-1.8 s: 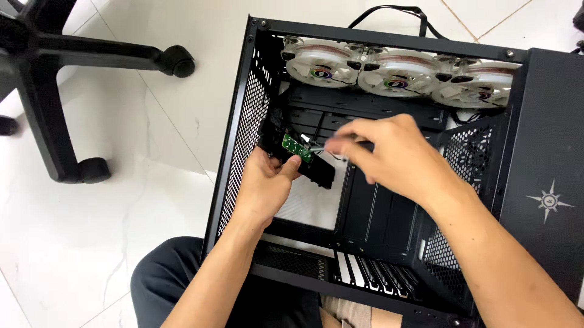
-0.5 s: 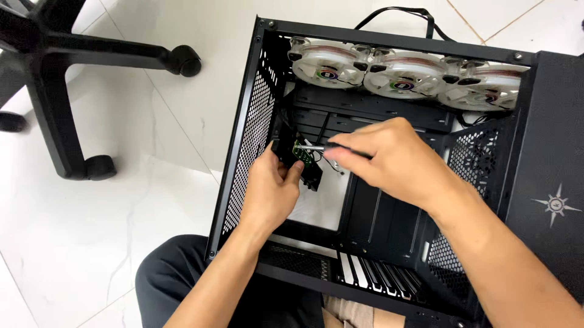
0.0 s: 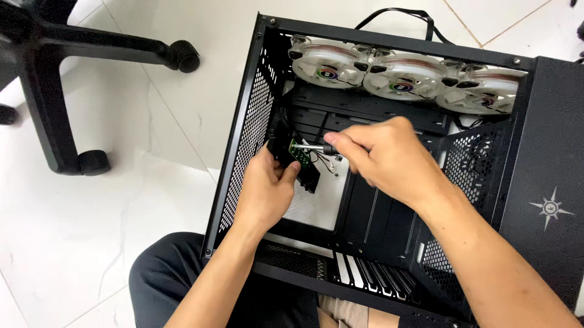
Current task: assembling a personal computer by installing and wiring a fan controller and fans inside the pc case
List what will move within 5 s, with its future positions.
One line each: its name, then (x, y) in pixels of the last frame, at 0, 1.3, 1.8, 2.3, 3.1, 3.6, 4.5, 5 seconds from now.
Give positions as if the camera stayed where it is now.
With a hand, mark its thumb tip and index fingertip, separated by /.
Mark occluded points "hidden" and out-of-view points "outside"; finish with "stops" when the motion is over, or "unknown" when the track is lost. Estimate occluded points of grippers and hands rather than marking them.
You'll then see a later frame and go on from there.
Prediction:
black-handled screwdriver: (332, 149) (346, 141) (345, 144) (352, 156) (350, 157) (344, 153) (342, 157) (340, 160)
left hand: (298, 163)/(298, 148) (300, 161)/(299, 148) (299, 158)/(296, 148) (298, 160)/(291, 151) (296, 164)/(293, 147) (291, 162)/(288, 151) (289, 162)/(282, 146) (287, 162)/(280, 146)
right hand: (329, 138)/(359, 168) (335, 139)/(337, 131) (342, 156)/(338, 142) (341, 158)/(337, 156) (337, 157)/(336, 161) (338, 165)/(333, 155) (334, 170)/(329, 161) (331, 174)/(324, 145)

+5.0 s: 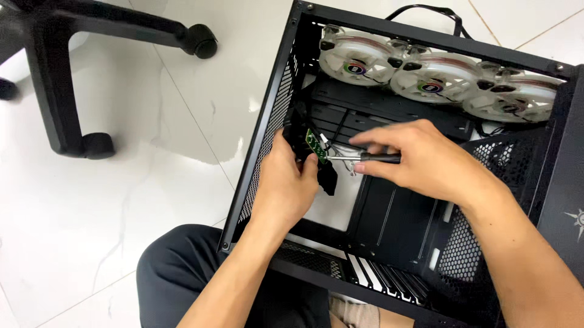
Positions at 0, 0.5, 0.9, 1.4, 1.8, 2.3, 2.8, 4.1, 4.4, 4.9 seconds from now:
black-handled screwdriver: (367, 158) (358, 131) (319, 134) (312, 139) (312, 145) (323, 136) (335, 151) (341, 142) (339, 144) (349, 166)
thin black wires with switches and white connector: (339, 153) (341, 156) (336, 160) (335, 160) (335, 160) (334, 160) hidden hidden hidden (329, 159)
left hand: (311, 157)/(304, 140) (316, 159)/(309, 132) (316, 157)/(300, 133) (312, 154)/(295, 135) (311, 152)/(294, 131) (312, 153)/(293, 130) (308, 150)/(291, 132) (313, 150)/(287, 129) (314, 151)/(284, 130) (305, 150)/(282, 127)
right hand: (357, 171)/(349, 142) (345, 140)/(354, 138) (319, 137)/(317, 133) (315, 140)/(311, 139) (316, 138)/(314, 143) (321, 133)/(321, 134) (334, 156)/(330, 156) (327, 158)/(332, 152) (327, 160)/(335, 152) (340, 184)/(343, 180)

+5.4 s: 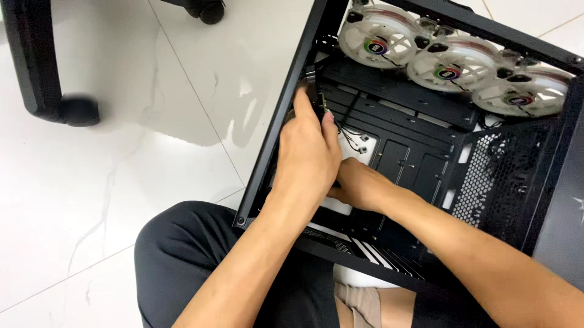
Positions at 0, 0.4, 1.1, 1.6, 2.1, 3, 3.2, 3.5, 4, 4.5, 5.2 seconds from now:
small green and yellow circuit board: (323, 105) (324, 108) (351, 108) (374, 102) (358, 84) (367, 64) (374, 47) stops
black plastic front I/O panel: (315, 102) (314, 107) (324, 129) (315, 118) (321, 122) (326, 141) (332, 138) (335, 136) (336, 135) (338, 124) (345, 130)
thin black wires with switches and white connector: (351, 138) (351, 138) (351, 138) (351, 138) (351, 138) (351, 138) (365, 131) (367, 126) (368, 127) (383, 115) (390, 116)
left hand: (327, 115)/(302, 89) (325, 128)/(308, 109) (337, 129)/(316, 109) (320, 128)/(306, 106) (328, 138)/(318, 114) (350, 166)/(322, 128) (355, 162)/(327, 124) (362, 160)/(335, 122) (362, 154)/(333, 120) (365, 138)/(346, 118) (352, 139)/(350, 126)
right hand: (326, 188)/(342, 192) (361, 162)/(365, 156) (341, 123)/(333, 107) (365, 108)/(350, 102) (363, 93)/(345, 96) (367, 86)/(356, 73) (352, 128)/(354, 116) (352, 133)/(354, 132) (352, 130)/(354, 140) (373, 117)/(366, 127) (387, 120)/(382, 132)

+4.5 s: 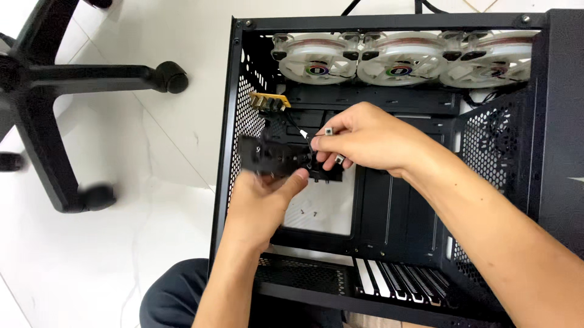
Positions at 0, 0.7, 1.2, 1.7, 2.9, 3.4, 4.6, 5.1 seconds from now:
black plastic front I/O panel: (287, 159) (299, 161) (298, 160) (293, 163) (294, 163) (295, 162) (304, 156) (310, 161)
thin black wires with switches and white connector: (318, 144) (329, 143) (326, 141) (310, 143) (303, 137) (295, 139) (302, 137) (299, 148)
left hand: (314, 168)/(297, 150) (306, 170)/(305, 155) (301, 171)/(296, 150) (303, 177)/(293, 144) (305, 174)/(294, 151) (298, 172)/(292, 169) (290, 134)/(320, 151) (302, 170)/(307, 166)
right hand: (313, 146)/(314, 155) (327, 146)/(329, 157) (332, 138)/(332, 152) (319, 159)/(315, 137) (328, 130)/(320, 122) (315, 152)/(310, 127) (321, 137)/(309, 137) (337, 139)/(313, 149)

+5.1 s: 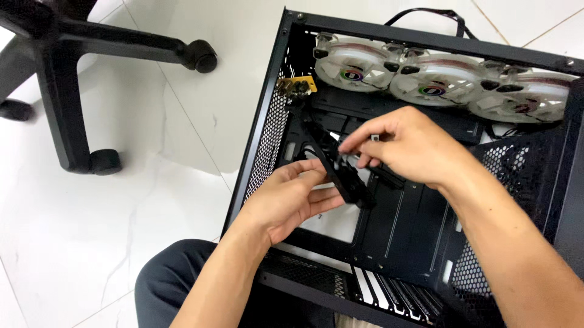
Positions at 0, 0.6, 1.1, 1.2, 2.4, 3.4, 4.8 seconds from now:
black plastic front I/O panel: (336, 164) (335, 171) (366, 143) (373, 126) (331, 167) (328, 173) (311, 186)
thin black wires with switches and white connector: (350, 148) (352, 151) (379, 131) (377, 132) (344, 148) (344, 147) (327, 164)
left hand: (326, 171)/(332, 168) (332, 175)/(313, 158) (327, 167)/(328, 149) (330, 166)/(328, 150) (340, 170)/(304, 144) (318, 179)/(328, 164) (322, 175)/(318, 174)
right hand: (367, 147)/(340, 153) (351, 164)/(343, 150) (362, 129)/(359, 127) (368, 113)/(365, 109) (350, 156)/(336, 139) (357, 149)/(347, 137) (324, 166)/(323, 155)

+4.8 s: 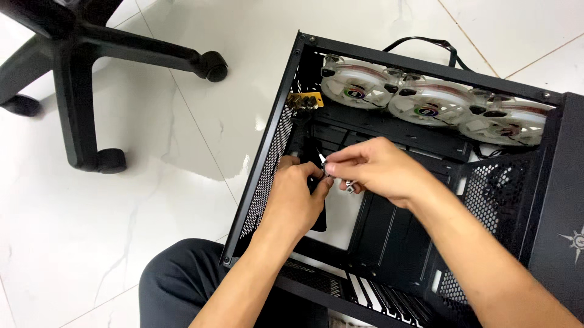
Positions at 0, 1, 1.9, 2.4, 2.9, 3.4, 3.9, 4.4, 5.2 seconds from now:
black plastic front I/O panel: (315, 190) (322, 187) (339, 187) (338, 185) (343, 185) (345, 187) (356, 180) (350, 187) (333, 188)
thin black wires with switches and white connector: (330, 169) (335, 165) (340, 161) (340, 161) (338, 160) (338, 162) (348, 159) (342, 166) (325, 163)
left hand: (326, 180)/(322, 179) (339, 171)/(330, 180) (331, 164)/(330, 167) (328, 161)/(325, 159) (326, 157)/(327, 156) (330, 162)/(331, 163) (327, 159)/(329, 162) (344, 155)/(334, 157) (328, 162)/(329, 153)
right hand: (328, 171)/(327, 162) (347, 167)/(340, 169) (349, 170)/(337, 166) (350, 166)/(337, 165) (351, 164)/(338, 160) (349, 168)/(338, 167) (363, 163)/(351, 158) (349, 172)/(341, 167) (353, 153)/(346, 148)

